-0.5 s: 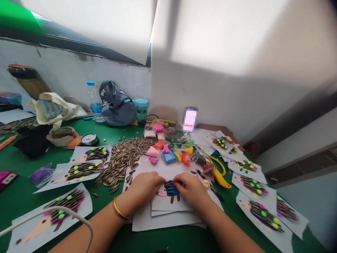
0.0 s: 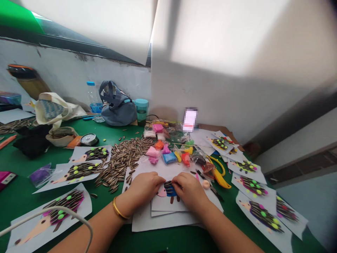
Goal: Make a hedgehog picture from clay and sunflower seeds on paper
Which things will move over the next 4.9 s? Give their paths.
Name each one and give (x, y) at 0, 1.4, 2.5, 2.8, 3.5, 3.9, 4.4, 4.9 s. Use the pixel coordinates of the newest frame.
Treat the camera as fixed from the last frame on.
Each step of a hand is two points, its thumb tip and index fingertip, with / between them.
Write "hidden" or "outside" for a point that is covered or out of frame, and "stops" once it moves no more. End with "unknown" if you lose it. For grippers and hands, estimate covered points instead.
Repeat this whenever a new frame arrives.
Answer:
striped sunflower seed: hidden hidden (181, 179) (174, 181) (179, 177) (171, 181) stops
right hand: (175, 183)/(172, 185) (176, 183)/(173, 185) (185, 178)/(179, 177) (180, 182)/(174, 183) (184, 177)/(181, 178) (176, 184)/(173, 184) (174, 184)/(170, 184) (174, 183)/(170, 185)

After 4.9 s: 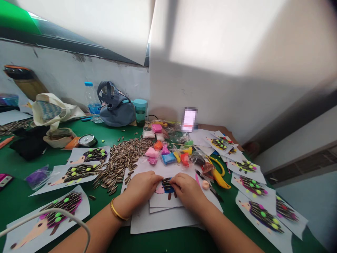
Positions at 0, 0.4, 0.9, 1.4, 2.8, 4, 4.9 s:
left hand: (158, 181)/(163, 179) (158, 181)/(163, 180) (158, 181)/(163, 180) (158, 181)/(163, 180) (158, 181)/(162, 180) (150, 164)/(158, 164) (172, 185)/(170, 190)

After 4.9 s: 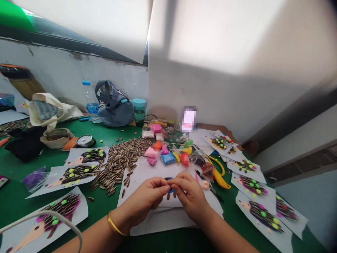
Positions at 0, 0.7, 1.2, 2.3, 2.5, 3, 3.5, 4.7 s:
left hand: (172, 186)/(169, 191) (157, 169)/(158, 171) (154, 176)/(156, 177) (154, 177)/(157, 178) (154, 177)/(157, 177) (155, 177)/(157, 177) (152, 163)/(154, 165) (172, 187)/(166, 192)
right hand: (174, 185)/(167, 185) (180, 185)/(174, 183) (177, 188)/(173, 190) (175, 188)/(171, 190) (175, 188)/(171, 189) (174, 188)/(171, 190) (177, 183)/(175, 185) (174, 187)/(171, 185)

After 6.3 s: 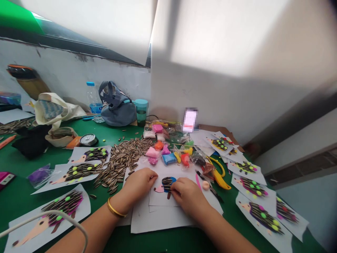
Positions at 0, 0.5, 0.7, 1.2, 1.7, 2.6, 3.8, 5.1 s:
striped sunflower seed: hidden hidden hidden hidden (165, 187) (177, 174) (172, 178) hidden
left hand: (156, 177)/(158, 180) (156, 177)/(158, 179) (156, 176)/(158, 176) (152, 165)/(167, 169) (156, 169)/(172, 174) (161, 173)/(163, 177) (153, 178)/(158, 176) (173, 184)/(167, 195)
right hand: (174, 191)/(171, 194) (174, 190)/(171, 193) (176, 191)/(174, 190) (172, 187)/(166, 183) (171, 188)/(167, 190) (182, 174)/(180, 177) (176, 176)/(175, 179) (172, 186)/(169, 191)

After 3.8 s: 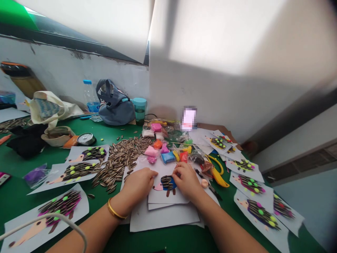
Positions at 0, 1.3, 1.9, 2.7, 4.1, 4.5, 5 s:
handful of sunflower seeds: hidden hidden hidden hidden (156, 183) (140, 171) (140, 171)
striped sunflower seed: hidden (168, 183) (178, 170) (172, 177) hidden hidden hidden
striped sunflower seed: hidden hidden hidden hidden (160, 184) (174, 178) (173, 179)
left hand: (152, 177)/(157, 174) (171, 182)/(165, 193) (158, 167)/(160, 170) (155, 169)/(157, 172) (149, 163)/(161, 166) (141, 156)/(147, 161) (143, 157)/(148, 162)
right hand: (175, 174)/(173, 178) (170, 184)/(168, 190) (182, 172)/(178, 169) (176, 178)/(173, 181) (167, 186)/(161, 183) (180, 178)/(175, 178) (176, 180)/(173, 182)

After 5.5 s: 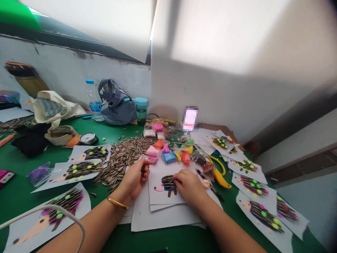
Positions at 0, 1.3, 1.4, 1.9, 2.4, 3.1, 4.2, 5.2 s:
handful of sunflower seeds: (143, 172) (154, 178) (149, 174) (144, 171) (145, 171) (153, 176) (143, 169) (145, 170)
striped sunflower seed: hidden (181, 170) (181, 170) (176, 181) (174, 182) hidden hidden hidden
left hand: (146, 156)/(151, 162) (150, 159)/(163, 163) (146, 157)/(156, 160) (142, 157)/(150, 159) (142, 157)/(150, 159) (146, 159)/(158, 161) (142, 157)/(149, 160) (143, 158)/(151, 161)
right hand: (177, 180)/(173, 183) (184, 173)/(177, 169) (185, 172)/(179, 169) (180, 181)/(177, 183) (178, 181)/(175, 184) (173, 181)/(168, 179) (183, 183)/(178, 188) (180, 184)/(179, 186)

